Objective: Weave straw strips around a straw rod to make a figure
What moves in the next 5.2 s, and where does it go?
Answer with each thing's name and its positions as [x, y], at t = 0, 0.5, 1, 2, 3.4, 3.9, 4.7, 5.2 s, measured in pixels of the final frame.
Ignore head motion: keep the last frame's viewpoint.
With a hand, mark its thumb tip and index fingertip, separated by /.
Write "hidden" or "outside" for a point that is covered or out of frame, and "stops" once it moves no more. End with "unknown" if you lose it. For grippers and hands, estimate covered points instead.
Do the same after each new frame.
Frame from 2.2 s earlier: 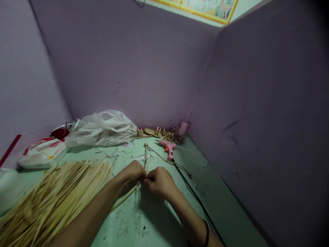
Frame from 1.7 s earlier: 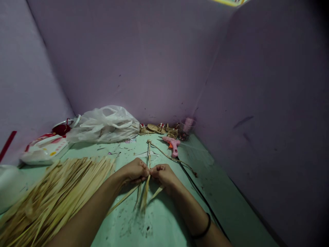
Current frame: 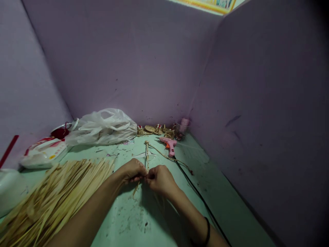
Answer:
left hand: [146, 174]/[143, 177] [144, 176]/[145, 178] [147, 179]/[147, 180] [148, 176]/[145, 178] [146, 180]/[148, 182] [146, 182]/[145, 182] [143, 181]/[141, 181] [144, 181]/[142, 183]
right hand: [148, 179]/[148, 182] [148, 176]/[150, 179] [150, 176]/[149, 175] [151, 182]/[149, 185] [148, 180]/[147, 179] [164, 166]/[163, 168] [149, 177]/[152, 182] [145, 185]/[144, 188]

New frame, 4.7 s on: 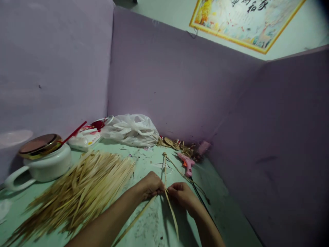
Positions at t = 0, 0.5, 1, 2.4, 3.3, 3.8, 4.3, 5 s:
braided straw rod with loose ends: [165, 183] [164, 181] [166, 183] [165, 178] [165, 181] [163, 166] [162, 180] [166, 180]
straw strip: hidden hidden hidden hidden hidden [124, 185] [182, 171] [178, 207]
left hand: [164, 191]/[163, 191] [163, 191]/[162, 192] [166, 190]/[164, 192] [164, 200]/[164, 200] [164, 195]/[163, 194] [167, 191]/[168, 186] [165, 193]/[163, 191] [165, 190]/[162, 191]
right hand: [168, 189]/[170, 196] [164, 196]/[162, 198] [170, 186]/[168, 187] [167, 195]/[166, 192] [174, 182]/[170, 182] [133, 171]/[134, 170] [166, 153]/[167, 156] [170, 191]/[170, 188]

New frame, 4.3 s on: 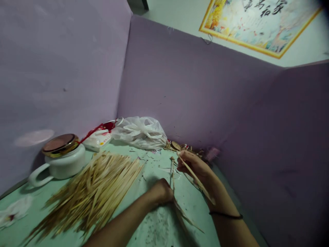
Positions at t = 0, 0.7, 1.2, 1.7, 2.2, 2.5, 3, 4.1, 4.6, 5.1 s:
straw strip: [196, 178] [190, 216] [192, 219] [191, 222] [191, 232] [195, 228] [181, 225] hidden hidden hidden
left hand: [176, 200]/[174, 197] [176, 197]/[173, 198] [176, 197]/[173, 197] [177, 197]/[172, 197] [178, 197]/[172, 197] [175, 199]/[171, 199] [173, 199]/[171, 200] [171, 197]/[171, 201] [172, 196]/[169, 201] [179, 206]/[176, 207]
right hand: [179, 158]/[179, 162] [181, 198]/[181, 195] [180, 199]/[179, 200] [177, 194]/[177, 194] [178, 199]/[176, 201] [179, 199]/[175, 201] [176, 200]/[174, 201] [176, 197]/[177, 200] [176, 198]/[176, 198] [179, 202]/[178, 200]

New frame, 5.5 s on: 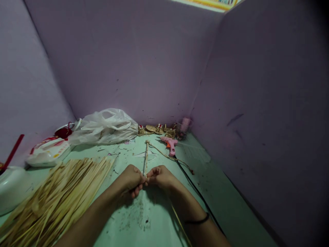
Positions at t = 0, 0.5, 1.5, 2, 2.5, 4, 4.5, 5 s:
left hand: [145, 183]/[145, 185] [145, 185]/[145, 186] [141, 187]/[140, 190] [146, 182]/[145, 189] [144, 186]/[141, 187] [142, 186]/[144, 191] [143, 189]/[138, 189] unknown
right hand: [147, 183]/[146, 181] [155, 182]/[152, 182] [147, 184]/[148, 184] [149, 184]/[148, 183] [149, 185]/[149, 186] [146, 187]/[145, 187] [148, 190]/[148, 192] [146, 182]/[146, 185]

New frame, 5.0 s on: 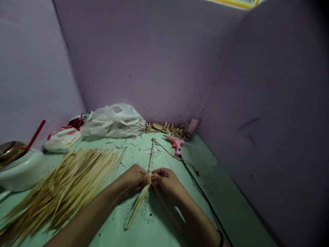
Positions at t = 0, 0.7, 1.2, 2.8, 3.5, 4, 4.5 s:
wide straw strip: hidden hidden hidden hidden hidden [96, 197] [115, 205]
right hand: [153, 177]/[152, 180] [149, 183]/[151, 185] stops

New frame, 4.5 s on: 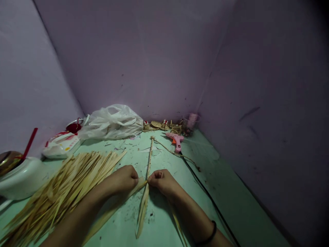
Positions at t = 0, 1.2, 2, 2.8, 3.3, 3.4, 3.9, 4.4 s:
wide straw strip: [114, 208] [119, 212] [157, 215] [163, 208] hidden hidden hidden hidden
left hand: [137, 182]/[131, 186] [145, 184]/[141, 186] [149, 185]/[150, 182] [147, 184]/[148, 187] [147, 185]/[147, 186] [148, 185]/[147, 187] [142, 187]/[143, 191] [148, 193]/[146, 199]
right hand: [149, 182]/[150, 185] [150, 182]/[149, 184] [152, 182]/[152, 183] [154, 183]/[154, 186] [146, 192]/[147, 196] [151, 187]/[152, 191] [149, 186]/[147, 188] [149, 185]/[148, 187]

